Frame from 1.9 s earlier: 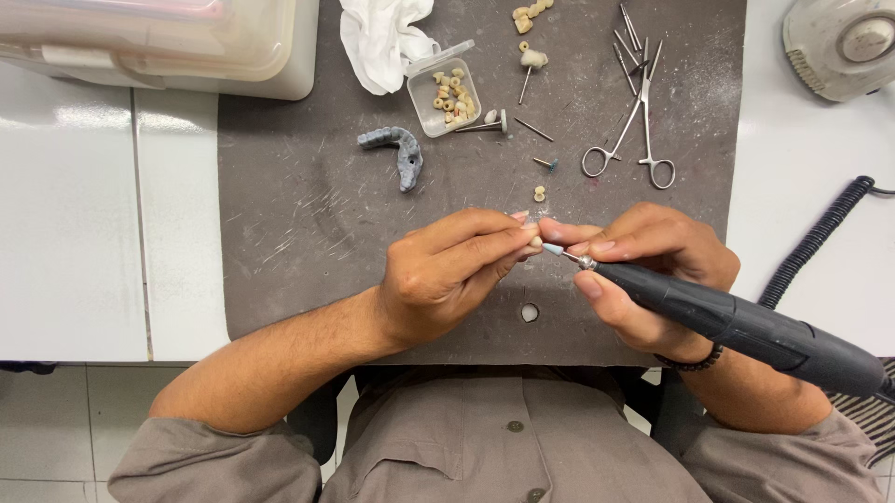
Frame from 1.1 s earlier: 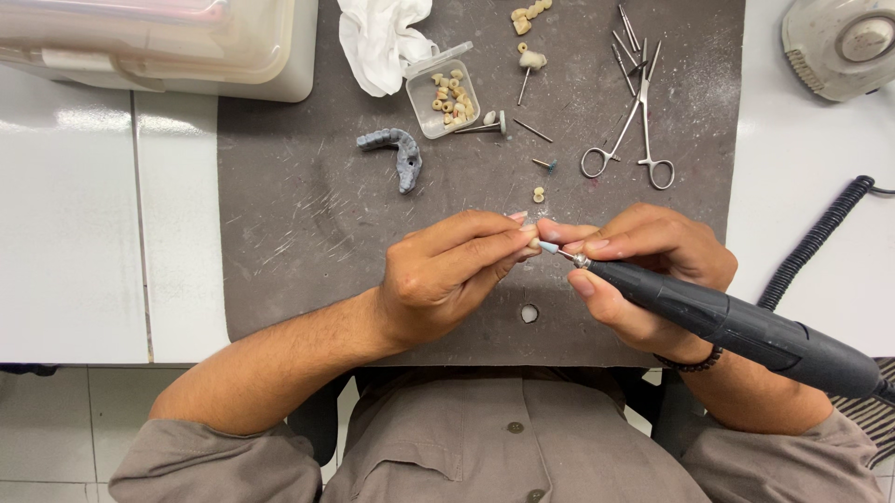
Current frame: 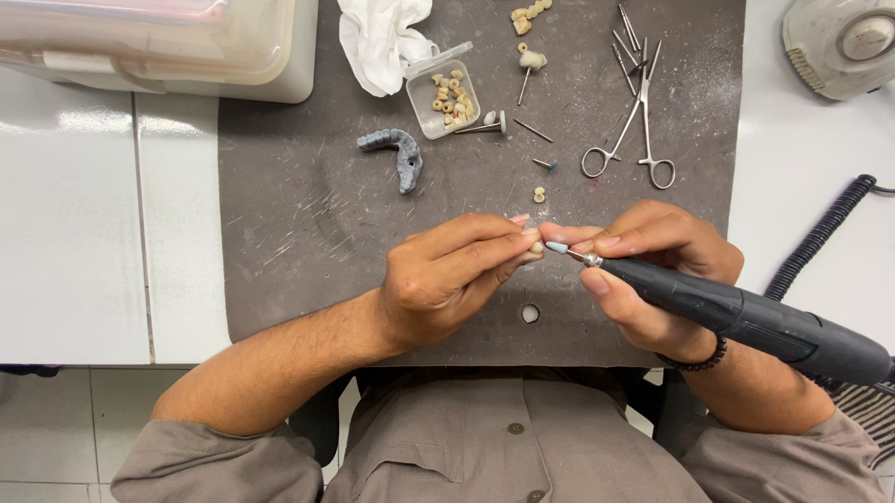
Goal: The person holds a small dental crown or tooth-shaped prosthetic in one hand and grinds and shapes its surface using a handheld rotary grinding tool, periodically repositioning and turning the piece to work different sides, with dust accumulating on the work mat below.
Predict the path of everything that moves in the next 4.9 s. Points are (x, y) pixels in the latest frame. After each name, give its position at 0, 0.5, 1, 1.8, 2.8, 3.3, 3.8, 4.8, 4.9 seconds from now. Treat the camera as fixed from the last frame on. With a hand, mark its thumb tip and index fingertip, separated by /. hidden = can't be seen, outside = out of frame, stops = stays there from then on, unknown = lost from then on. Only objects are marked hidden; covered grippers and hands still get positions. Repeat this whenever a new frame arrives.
black handheld rotary grinder: (738, 316) (723, 349) (752, 345) (730, 284) (720, 375) (685, 392) (665, 401) (650, 401) (644, 399)
small ivory dental crown: (537, 247) (541, 273) (545, 286) (535, 226) (547, 255) (552, 277) (549, 271) (546, 277) (543, 277)
left hand: (529, 257)/(530, 237) (534, 282)/(537, 257) (535, 289)/(536, 272) (530, 236)/(524, 218) (534, 260)/(557, 259) (540, 278)/(555, 273) (535, 275)/(553, 271) (534, 282)/(549, 280) (533, 284)/(548, 282)
right hand: (594, 266)/(605, 244) (594, 304)/(617, 275) (605, 310)/(623, 281) (599, 242)/(611, 229) (597, 313)/(626, 286) (575, 312)/(602, 295) (558, 316)/(586, 304) (555, 323)/(580, 310) (554, 327)/(572, 312)

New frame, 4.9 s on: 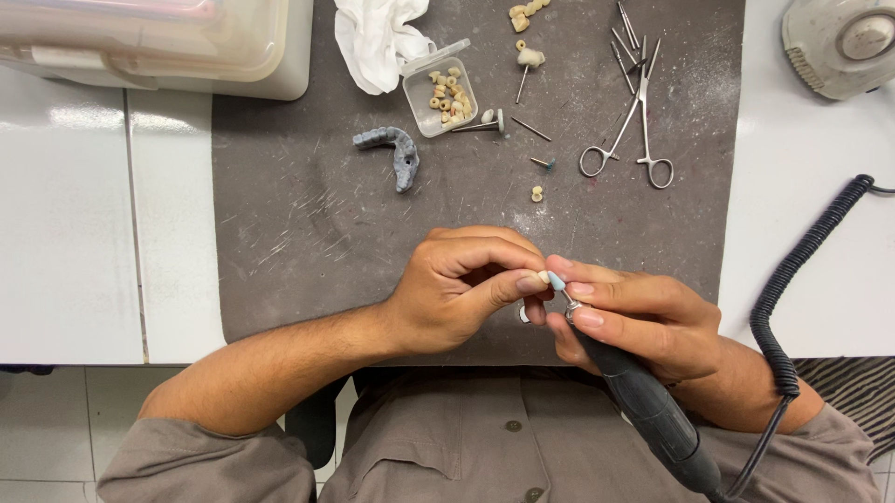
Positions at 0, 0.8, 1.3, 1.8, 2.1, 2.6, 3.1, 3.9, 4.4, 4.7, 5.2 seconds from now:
black handheld rotary grinder: (643, 398) (719, 384) (709, 404) (695, 390) (699, 381) (699, 388) (683, 390) (691, 389) (720, 377) stops
small ivory dental crown: (543, 277) (549, 305) (556, 312) (547, 291) (545, 289) (545, 292) (544, 288) (548, 290) (547, 304) stops
left hand: (532, 283)/(548, 281) (536, 308)/(550, 292) (544, 317)/(551, 301) (537, 294)/(545, 286) (537, 292)/(545, 281) (537, 294)/(546, 287) (534, 292)/(543, 282) (537, 293)/(549, 284) (540, 304)/(543, 292) stops
right hand: (553, 326)/(572, 311) (608, 327)/(635, 301) (597, 355)/(622, 324) (575, 328)/(622, 302) (576, 333)/(618, 300) (581, 339)/(626, 308) (567, 334)/(616, 310) (574, 340)/(616, 312) (597, 341)/(631, 307) (593, 341)/(629, 309) (589, 341)/(624, 310)

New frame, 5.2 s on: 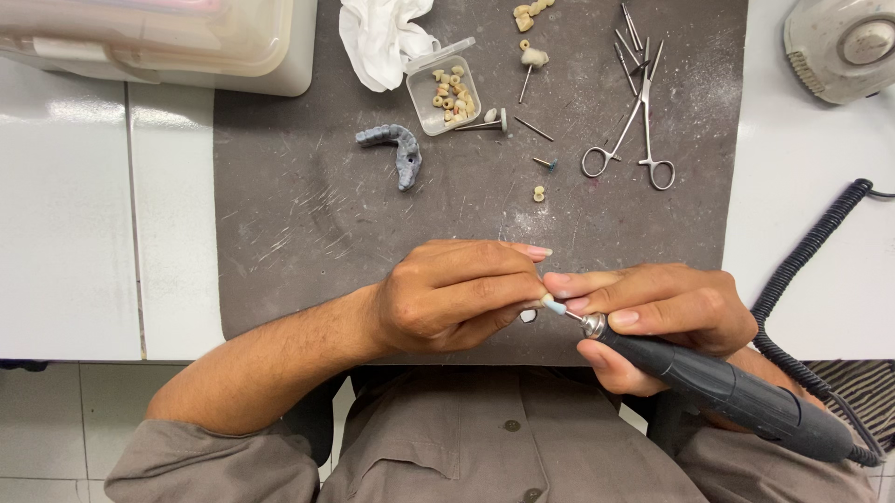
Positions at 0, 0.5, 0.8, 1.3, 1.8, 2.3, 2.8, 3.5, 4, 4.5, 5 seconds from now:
black handheld rotary grinder: (716, 383) (724, 380) (723, 377) (725, 377) (717, 376) (684, 392) (681, 386) (670, 358) (678, 350) (672, 330) (725, 335)
small ivory dental crown: (547, 299) (549, 297) (547, 292) (549, 292) (543, 292) (535, 285) (531, 281) (548, 280) (556, 271) (550, 250) (545, 242)
left hand: (538, 303)/(539, 289) (537, 301)/(540, 284) (537, 296)/(539, 282) (540, 296)/(542, 281) (533, 305)/(530, 281) (532, 301)/(522, 282) (530, 303)/(519, 281) (530, 302)/(538, 275) (537, 280)/(549, 261) (531, 251)/(546, 241) (528, 240)/(547, 250)
right hand: (587, 343)/(622, 312) (595, 335)/(632, 303) (591, 328)/(628, 301) (593, 332)/(629, 304) (598, 336)/(631, 300) (562, 318)/(606, 297) (560, 326)/(601, 296) (563, 294)/(607, 257) (572, 282)/(617, 245) (562, 262)/(607, 215) (597, 297)/(615, 255)

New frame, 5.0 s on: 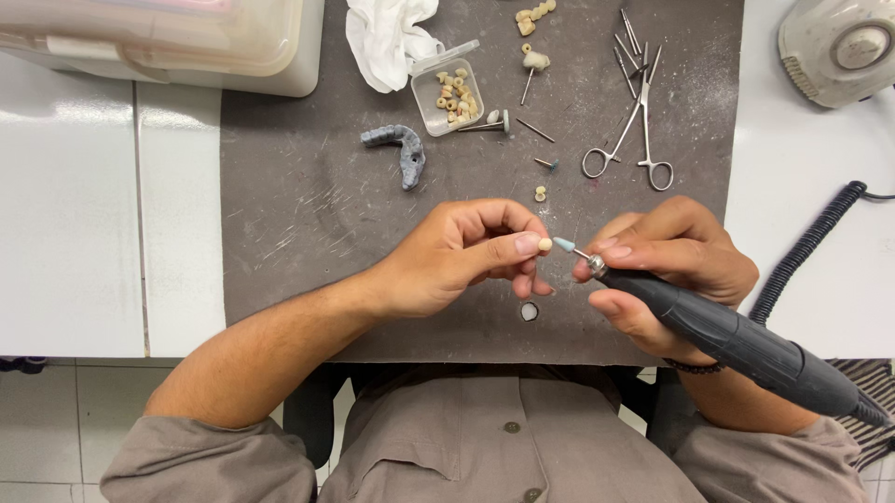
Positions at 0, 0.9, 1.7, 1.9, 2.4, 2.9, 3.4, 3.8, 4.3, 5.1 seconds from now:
black handheld rotary grinder: (722, 334) (683, 353) (699, 354) (701, 364) (696, 368) (684, 367) (678, 369) (718, 348) (713, 357) (712, 360)
small ivory dental crown: (544, 243) (529, 265) (533, 271) (539, 280) (534, 285) (528, 278) (527, 273) (533, 291) stops
left hand: (527, 241)/(546, 251) (519, 254)/(530, 268) (522, 264)/(530, 272) (526, 272)/(537, 278) (521, 278)/(535, 284) (517, 269)/(531, 277) (515, 266)/(531, 277) (520, 280)/(533, 291) (523, 285)/(542, 291) (520, 285)/(535, 293)
right hand: (596, 297)/(613, 255) (558, 292)/(584, 265) (582, 303)/(602, 273) (584, 310)/(617, 276) (567, 312)/(601, 283) (558, 310)/(588, 283) (557, 314)/(586, 284) (591, 314)/(617, 282) (580, 317)/(601, 288) (578, 315)/(599, 286)

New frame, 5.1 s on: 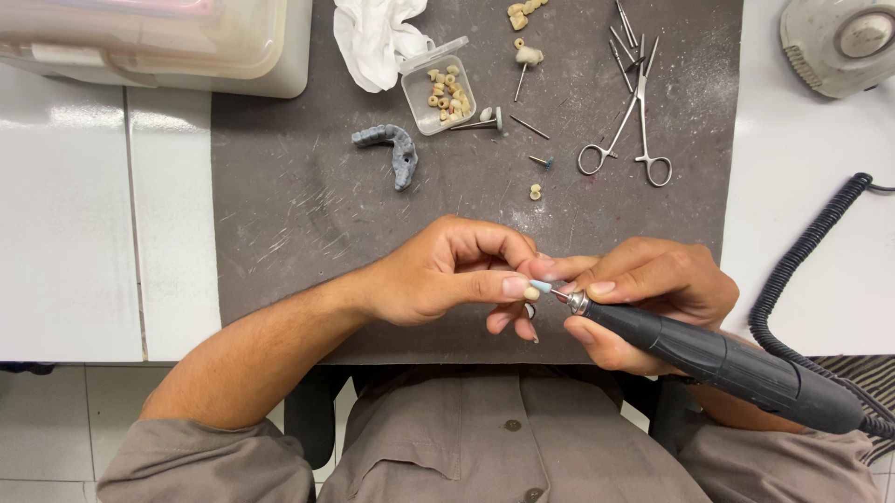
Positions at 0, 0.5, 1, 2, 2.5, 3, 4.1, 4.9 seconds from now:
black handheld rotary grinder: (715, 358) (718, 353) (719, 353) (732, 352) (679, 356) (654, 362) (686, 366) (671, 382)
small ivory dental crown: (531, 293) (532, 294) (536, 292) (536, 278) (554, 278) (542, 255) (534, 283) (525, 279)
left hand: (519, 284)/(535, 291) (519, 285)/(535, 292) (526, 282)/(541, 292) (520, 266)/(534, 284) (534, 269)/(543, 260) (528, 264)/(544, 253) (527, 289)/(520, 279) (524, 283)/(515, 279)
right hand: (578, 313)/(598, 283) (581, 314)/(602, 281) (587, 315)/(613, 282) (646, 294)/(640, 247) (561, 286)/(605, 247) (560, 270)/(600, 249) (559, 309)/(583, 283) (549, 314)/(594, 293)

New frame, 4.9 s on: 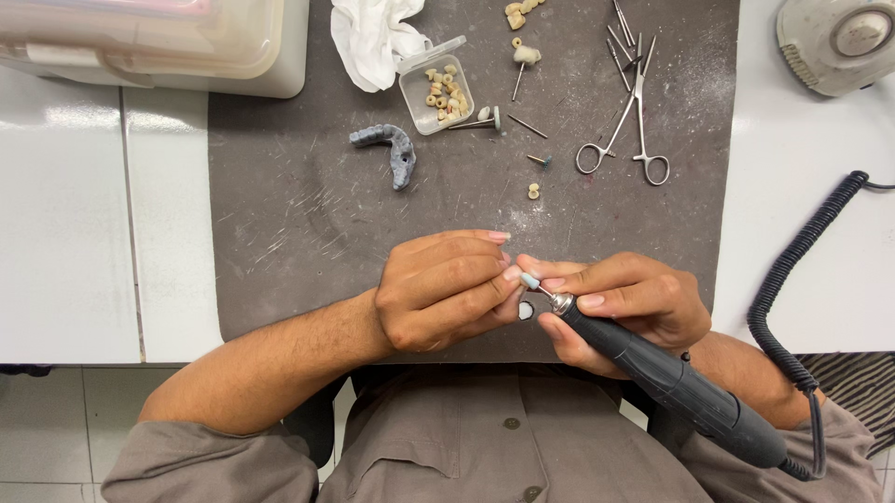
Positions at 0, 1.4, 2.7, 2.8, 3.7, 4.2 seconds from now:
black handheld rotary grinder: (668, 380) (670, 372) (687, 368) (691, 366) (671, 375) (663, 381)
right hand: (548, 313)/(592, 291) (548, 311)/(588, 287) (563, 315)/(603, 287) (566, 313)/(602, 282) (553, 307)/(595, 284) (552, 310)/(596, 283)

